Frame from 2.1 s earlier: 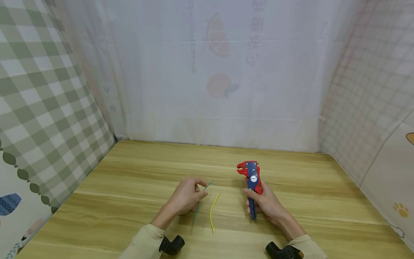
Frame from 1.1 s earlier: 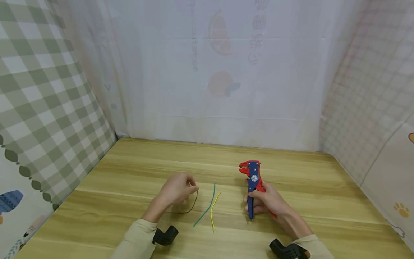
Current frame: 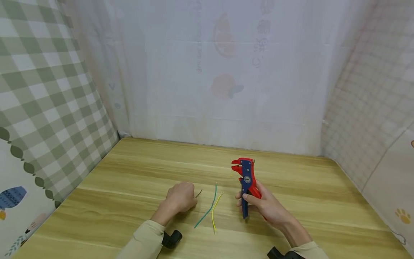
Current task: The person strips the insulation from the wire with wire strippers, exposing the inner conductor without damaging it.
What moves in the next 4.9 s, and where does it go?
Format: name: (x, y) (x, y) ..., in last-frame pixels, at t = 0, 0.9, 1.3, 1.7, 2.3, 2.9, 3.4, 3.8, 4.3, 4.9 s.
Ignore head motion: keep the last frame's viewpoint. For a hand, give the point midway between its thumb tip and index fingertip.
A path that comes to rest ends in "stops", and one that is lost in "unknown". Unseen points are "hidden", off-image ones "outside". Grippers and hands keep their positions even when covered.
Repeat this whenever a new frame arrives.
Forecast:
red and blue wire stripper: (248, 182) (248, 182) (247, 183) (245, 186) (243, 188) stops
brown wire: (196, 197) (192, 191) (200, 178) (208, 175) (211, 174) (211, 175) (212, 175) (213, 176) stops
left hand: (192, 201) (194, 193) (203, 181) (213, 177) (214, 177) (215, 177) (215, 178) (215, 179) stops
right hand: (246, 186) (245, 188) (243, 189) (240, 194) (239, 197) stops

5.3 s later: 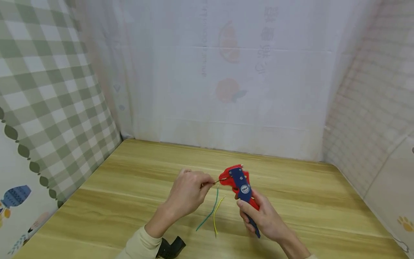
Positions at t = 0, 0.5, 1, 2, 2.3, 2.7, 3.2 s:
red and blue wire stripper: (244, 191) (246, 190) (249, 188) (255, 187) (256, 187) (256, 187) hidden
brown wire: (214, 183) (214, 183) (210, 181) (201, 187) (201, 188) (201, 189) hidden
left hand: (219, 186) (220, 188) (215, 185) (206, 190) stops
right hand: (241, 200) (242, 200) (245, 197) (252, 192) stops

